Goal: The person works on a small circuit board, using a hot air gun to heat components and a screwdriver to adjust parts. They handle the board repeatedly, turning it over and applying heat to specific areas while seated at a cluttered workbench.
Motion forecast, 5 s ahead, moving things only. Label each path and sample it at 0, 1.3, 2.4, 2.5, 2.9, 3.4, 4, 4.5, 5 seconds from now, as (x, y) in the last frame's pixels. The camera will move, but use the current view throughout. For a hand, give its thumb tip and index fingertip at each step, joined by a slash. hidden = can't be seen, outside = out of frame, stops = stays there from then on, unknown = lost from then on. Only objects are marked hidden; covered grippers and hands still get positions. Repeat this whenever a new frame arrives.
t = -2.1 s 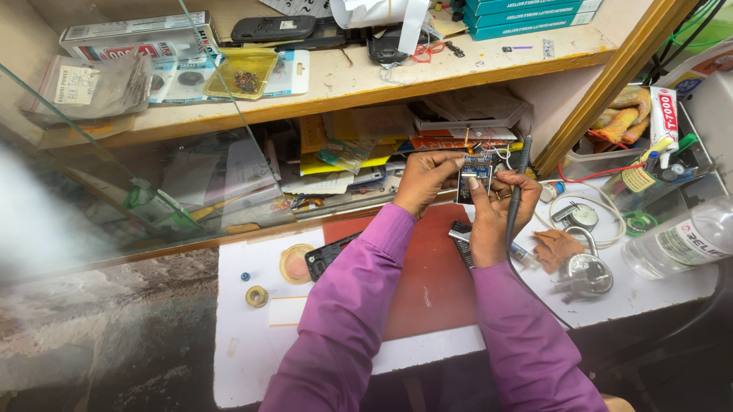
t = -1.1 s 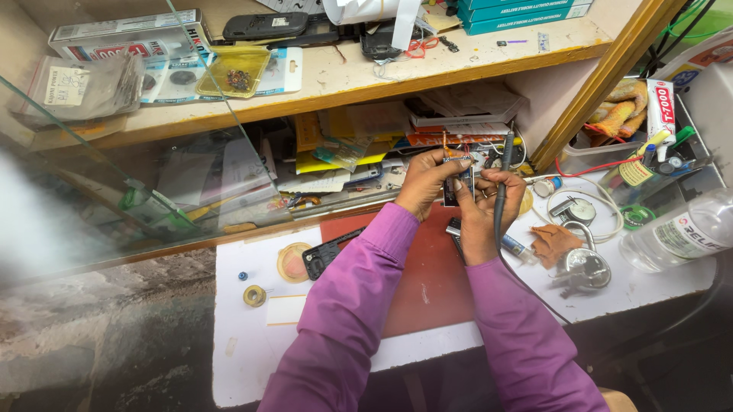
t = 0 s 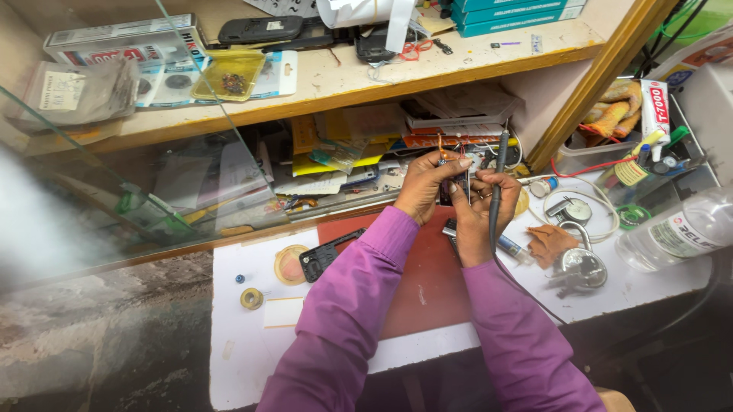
small phone circuit board: (455, 183) (380, 279) (382, 300) (383, 303) (403, 299) (415, 295) stops
dark corded soldering iron: (498, 181) hidden outside outside outside outside hidden hidden hidden
left hand: (464, 162)/(462, 162) (376, 263)/(380, 253) (379, 288)/(377, 273) (380, 290)/(377, 275) (399, 285)/(394, 271) (409, 281)/(407, 269) stops
right hand: (455, 191)/(490, 179) outside outside outside outside outside (527, 302)/(525, 291) (553, 270)/(549, 256) (728, 109)/outside

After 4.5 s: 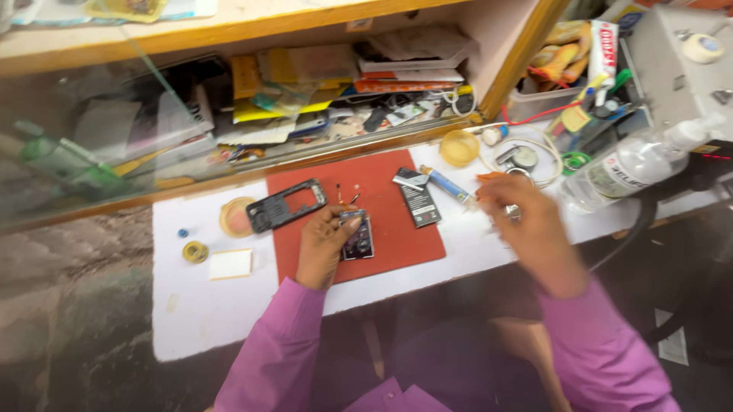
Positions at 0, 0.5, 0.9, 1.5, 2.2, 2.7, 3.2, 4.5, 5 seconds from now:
orange and yellow patterned cloth: (561, 55) (561, 55) (563, 53) (606, 28) outside (640, 34) (628, 30) (561, 66) (561, 66)
white and red T-7000 glue tube: (604, 53) (604, 53) hidden hidden (653, 75) (653, 75) (642, 71) (600, 93) hidden
right hand: (488, 203)/(485, 189) (677, 44)/(686, 31) (596, 69)/(585, 60) unknown

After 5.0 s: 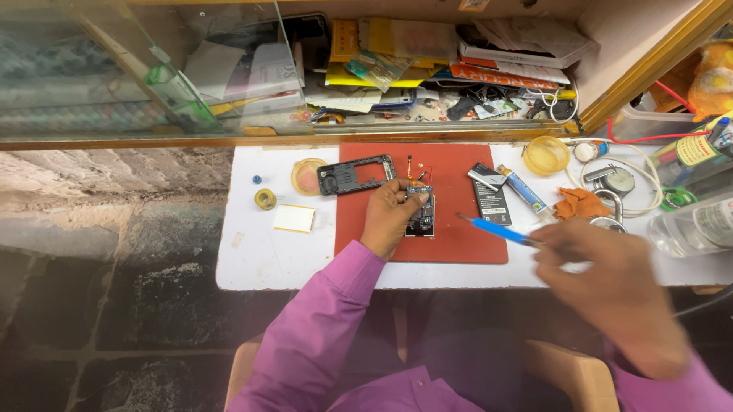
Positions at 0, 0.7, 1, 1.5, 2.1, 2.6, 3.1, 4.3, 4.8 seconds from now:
blue-handled metal hand tool: (499, 231) (458, 197) (471, 181) (462, 202) (463, 201) (463, 201) (463, 215) (459, 199) (464, 208)
right hand: (545, 253)/(544, 234) (495, 185)/(479, 186) (478, 178)/(470, 167) (442, 195)/(439, 186) (444, 199)/(440, 189) (443, 198)/(441, 189) (450, 192)/(442, 185) (435, 192)/(434, 195) (439, 192)/(435, 193)

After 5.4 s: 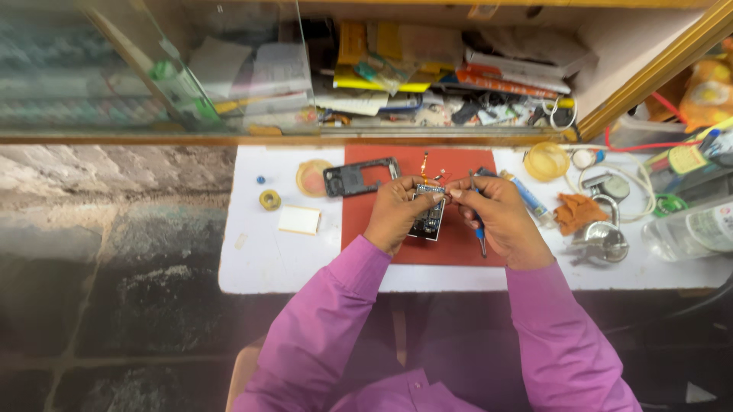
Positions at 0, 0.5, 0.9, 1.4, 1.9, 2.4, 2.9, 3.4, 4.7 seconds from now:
small phone circuit board: (428, 213) (445, 162) (437, 171) stops
blue-handled metal hand tool: (478, 215) (492, 174) (475, 177) stops
left hand: (439, 192)/(440, 183) (459, 142)/(461, 130) (445, 156)/(446, 144) (446, 158)/(446, 145) (446, 159)/(447, 147) (444, 159)/(445, 146) (432, 150)/(438, 146) stops
right hand: (457, 190)/(450, 189) (479, 142)/(475, 139) (460, 155)/(460, 151) (460, 155)/(461, 150) (459, 157)/(460, 152) (455, 160)/(456, 154) stops

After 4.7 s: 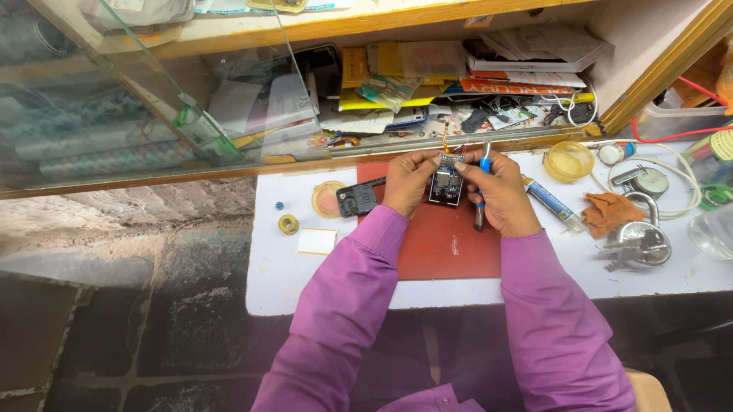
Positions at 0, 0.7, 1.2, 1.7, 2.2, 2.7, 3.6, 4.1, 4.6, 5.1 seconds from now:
left hand: (437, 160)/(444, 154) (442, 159)/(446, 153) (441, 159)/(446, 152) (442, 158)/(446, 153) (442, 158)/(446, 152) (442, 157)/(446, 153) (440, 158)/(444, 151) (447, 164)/(445, 151) (446, 177)/(443, 158) (445, 172)/(444, 156)
right hand: (460, 167)/(463, 161) (464, 163)/(467, 160) (465, 163)/(469, 159) (466, 163)/(469, 159) (466, 163)/(469, 158) (465, 163)/(468, 159) (466, 164)/(468, 157) (468, 166)/(470, 157) (473, 176)/(474, 164) (470, 172)/(472, 161)

